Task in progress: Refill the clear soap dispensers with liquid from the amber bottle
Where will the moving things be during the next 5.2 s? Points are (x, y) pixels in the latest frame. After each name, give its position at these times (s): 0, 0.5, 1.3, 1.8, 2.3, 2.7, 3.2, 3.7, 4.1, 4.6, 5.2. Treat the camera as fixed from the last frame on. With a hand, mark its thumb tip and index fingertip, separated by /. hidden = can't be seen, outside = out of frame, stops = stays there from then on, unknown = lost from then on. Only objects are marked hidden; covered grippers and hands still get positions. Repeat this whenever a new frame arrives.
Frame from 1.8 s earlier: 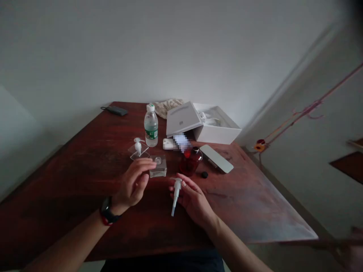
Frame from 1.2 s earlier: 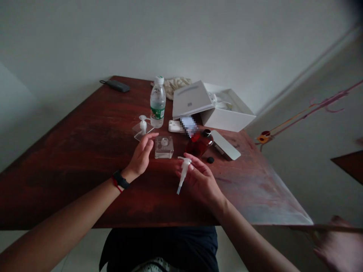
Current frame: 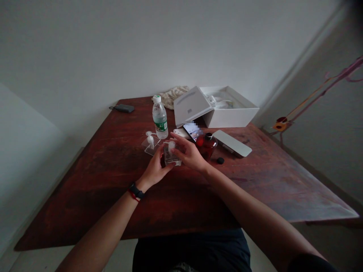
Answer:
white pump head with tube: (172, 147) (171, 146) (172, 142) (175, 139) (171, 142) (201, 154) (245, 171) (249, 173) (248, 166) stops
clear square dispenser bottle: (172, 155) (172, 156) (172, 156) (171, 156) (171, 157) (170, 157) (171, 156) (175, 156) (191, 161) (231, 169) (244, 153)
left hand: (176, 164)/(168, 143) (176, 165)/(167, 142) (175, 163)/(165, 141) (174, 163)/(164, 141) (174, 163)/(164, 142) (174, 163)/(163, 142) (175, 163)/(165, 141) (179, 162)/(166, 139) (197, 171)/(182, 138) (246, 189)/(223, 138) (214, 161)/(204, 134)
right hand: (170, 150)/(169, 134) (171, 149)/(168, 132) (172, 144)/(171, 127) (176, 138)/(175, 124) (174, 139)/(173, 130) (208, 152)/(209, 141) (238, 163)/(238, 158) (235, 162)/(231, 156) (231, 177)/(228, 160) (232, 190)/(233, 155) (246, 168)/(246, 142)

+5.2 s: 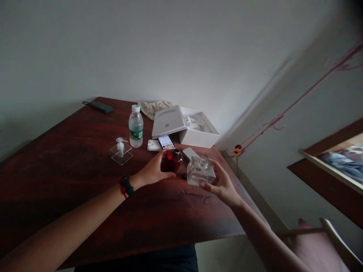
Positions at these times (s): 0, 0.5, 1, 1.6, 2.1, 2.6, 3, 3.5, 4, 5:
clear square dispenser bottle: (201, 172) (207, 166) (204, 167) (199, 167) (196, 167) (197, 165) (198, 164) (199, 162) stops
amber bottle: (172, 162) (175, 166) stops
left hand: (177, 176)/(173, 149) (180, 180)/(181, 157) (179, 184)/(183, 155) (178, 181)/(182, 152) (179, 180)/(182, 150) (180, 181)/(183, 148) (180, 180)/(183, 149) (182, 179)/(184, 146) (184, 181)/(186, 148) (181, 181)/(180, 151)
right hand: (200, 185)/(204, 162) (210, 180)/(204, 156) (206, 182)/(197, 155) (202, 182)/(193, 158) (199, 181)/(190, 156) (200, 179)/(191, 155) (201, 178)/(192, 153) (205, 176)/(195, 150) (205, 176)/(193, 149) (205, 174)/(192, 149)

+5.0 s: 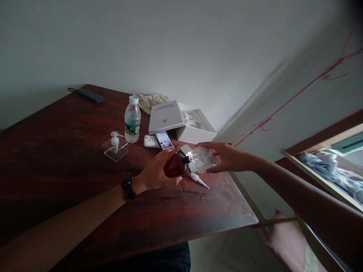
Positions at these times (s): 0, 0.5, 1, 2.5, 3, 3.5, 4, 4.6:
right hand: (205, 173)/(193, 147) (202, 172)/(189, 147) (202, 172)/(187, 147) (203, 172)/(186, 149) stops

